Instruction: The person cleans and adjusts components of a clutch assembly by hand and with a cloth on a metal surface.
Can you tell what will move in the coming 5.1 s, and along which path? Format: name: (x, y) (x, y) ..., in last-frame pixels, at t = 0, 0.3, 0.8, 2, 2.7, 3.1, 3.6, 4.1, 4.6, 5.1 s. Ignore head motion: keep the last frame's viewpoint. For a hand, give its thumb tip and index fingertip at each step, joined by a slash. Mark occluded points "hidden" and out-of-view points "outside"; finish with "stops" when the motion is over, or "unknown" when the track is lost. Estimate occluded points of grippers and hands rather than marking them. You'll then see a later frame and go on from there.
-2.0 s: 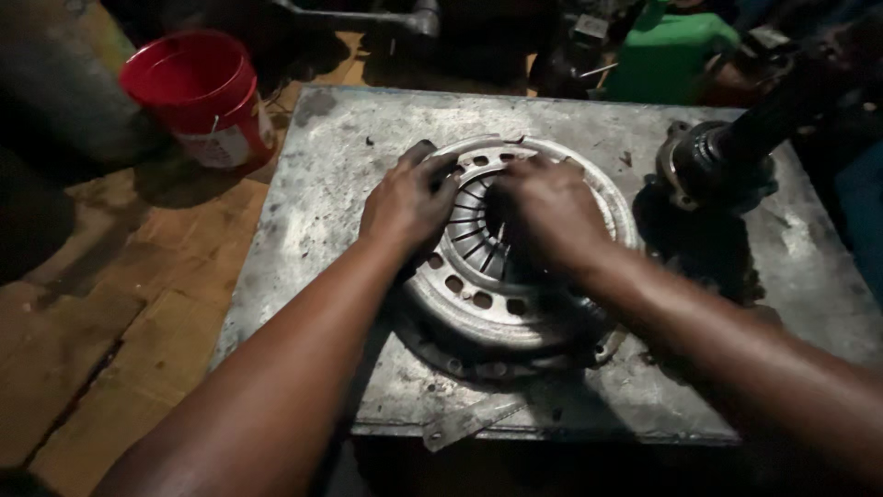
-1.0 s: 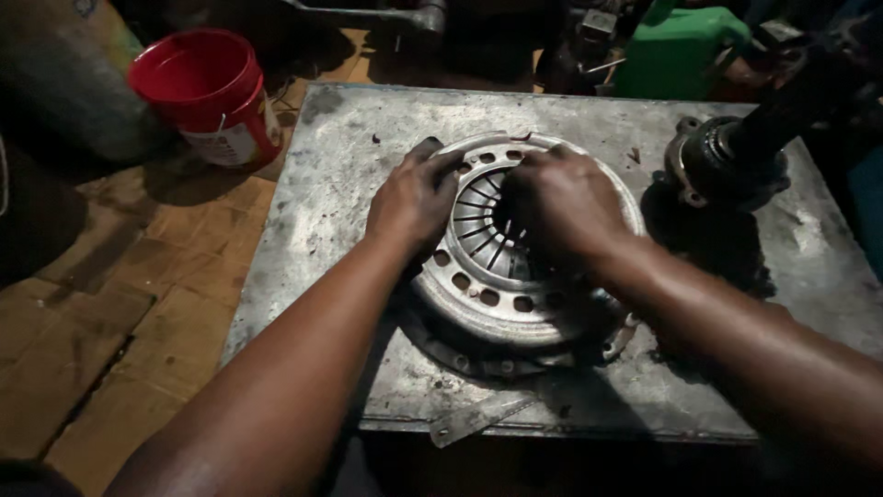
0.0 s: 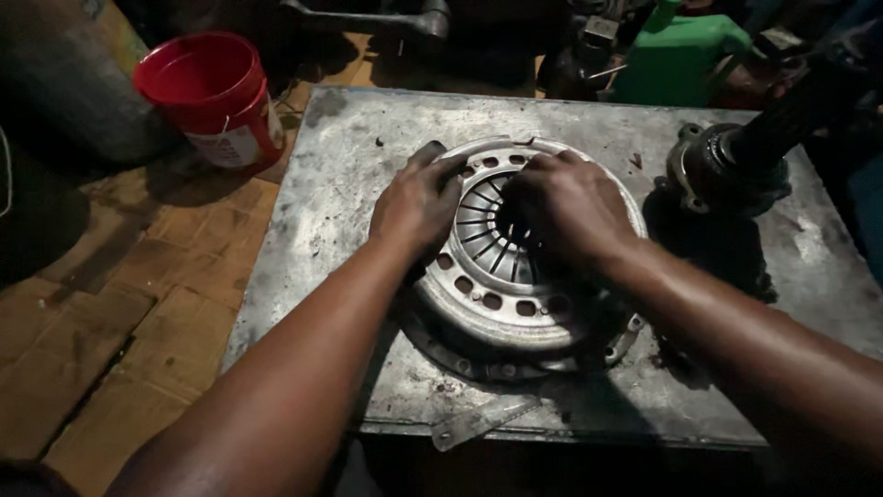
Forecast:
small dark abrasive cloth scrap: (509, 197) hidden hidden (468, 233) (468, 233) (468, 233) (460, 241) (496, 205) hidden hidden
right hand: (528, 208)/(514, 198) (531, 198)/(515, 186) (522, 215)/(498, 202) (472, 250)/(463, 221) (461, 239)/(451, 209) (475, 209)/(462, 158) (480, 246)/(466, 204) (511, 233)/(492, 200) (470, 247)/(476, 198) (481, 224)/(503, 206)

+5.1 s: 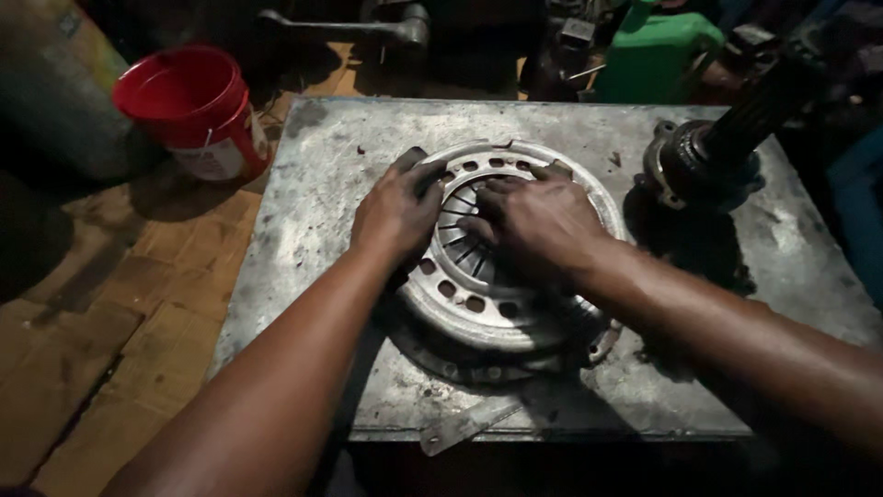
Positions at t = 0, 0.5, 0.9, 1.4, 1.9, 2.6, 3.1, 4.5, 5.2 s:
right hand: (461, 233)/(483, 213) (457, 236)/(463, 207) (483, 228)/(468, 194) (475, 224)/(478, 205) (457, 258)/(458, 213) (452, 262)/(473, 205) (437, 257)/(471, 190) (452, 261)/(481, 194) (499, 228)/(472, 197)

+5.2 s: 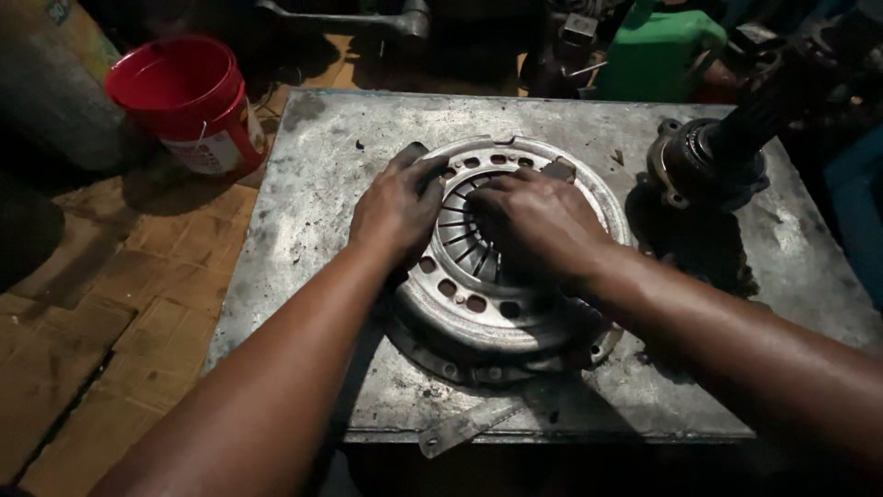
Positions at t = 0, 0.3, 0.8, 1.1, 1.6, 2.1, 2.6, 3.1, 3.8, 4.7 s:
right hand: (501, 222)/(475, 191) (515, 209)/(492, 191) (500, 205)/(477, 186) (502, 216)/(484, 199) (470, 224)/(506, 204) (449, 250)/(486, 206) (451, 247)/(487, 212) (444, 250)/(473, 195) (447, 270)/(474, 193) (466, 250)/(496, 195)

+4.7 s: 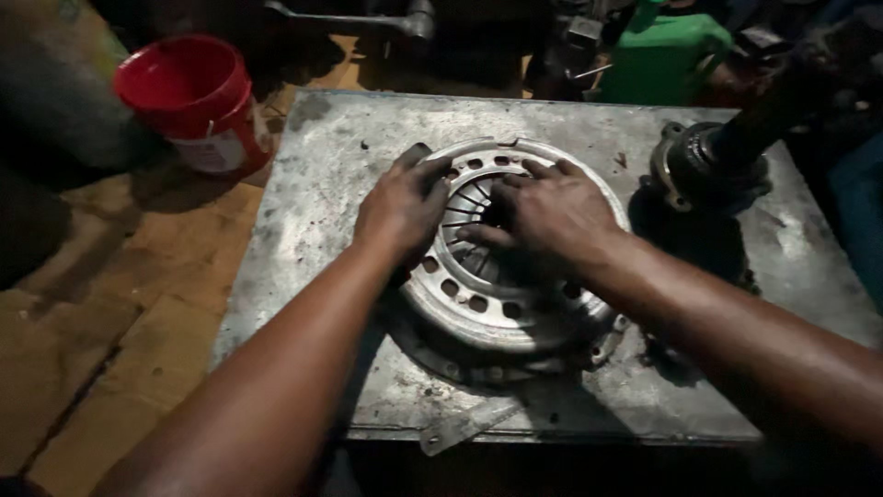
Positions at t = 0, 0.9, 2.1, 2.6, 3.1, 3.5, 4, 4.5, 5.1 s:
right hand: (470, 248)/(500, 193) (461, 248)/(502, 207) (434, 266)/(464, 184) (462, 250)/(507, 201) (469, 244)/(527, 225) (446, 256)/(519, 233) (441, 280)/(468, 193) (445, 263)/(472, 195) (447, 261)/(477, 203)

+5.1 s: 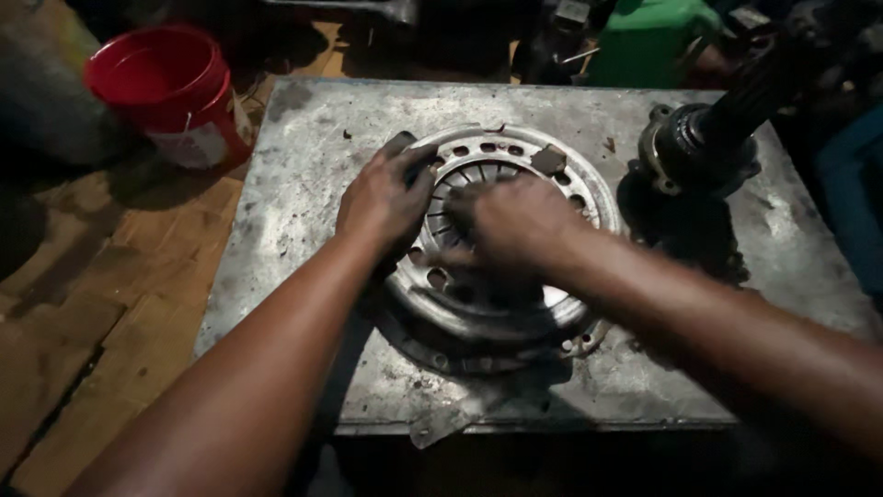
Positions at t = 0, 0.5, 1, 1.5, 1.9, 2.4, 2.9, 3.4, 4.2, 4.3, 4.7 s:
right hand: (434, 255)/(464, 195) (438, 252)/(484, 198) (425, 256)/(446, 193) (422, 256)/(442, 179) (418, 264)/(430, 181) (446, 238)/(468, 177) (431, 256)/(449, 188) (443, 247)/(473, 175) (425, 260)/(433, 184) (434, 240)/(455, 184) (440, 252)/(471, 190)

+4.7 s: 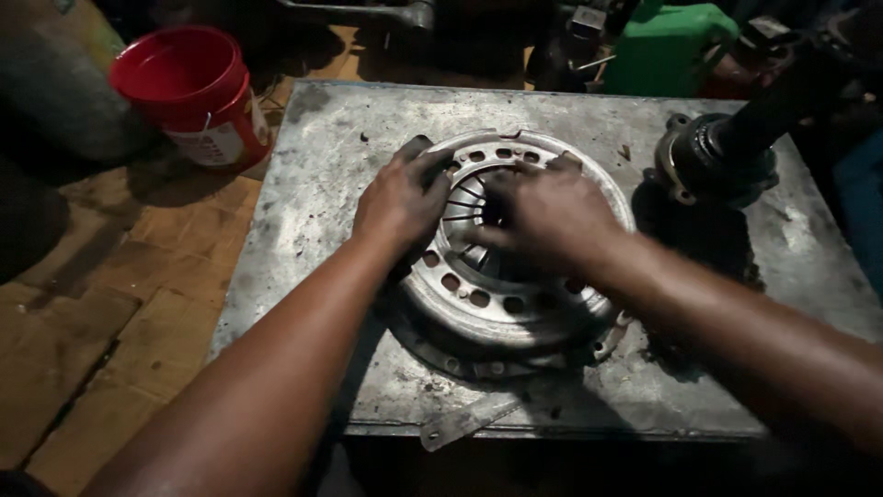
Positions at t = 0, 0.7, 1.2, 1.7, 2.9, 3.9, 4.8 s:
right hand: (456, 254)/(487, 192) (447, 258)/(467, 191) (450, 249)/(468, 195) (444, 261)/(469, 206) (460, 233)/(480, 166) (459, 235)/(484, 191) (451, 247)/(467, 192)

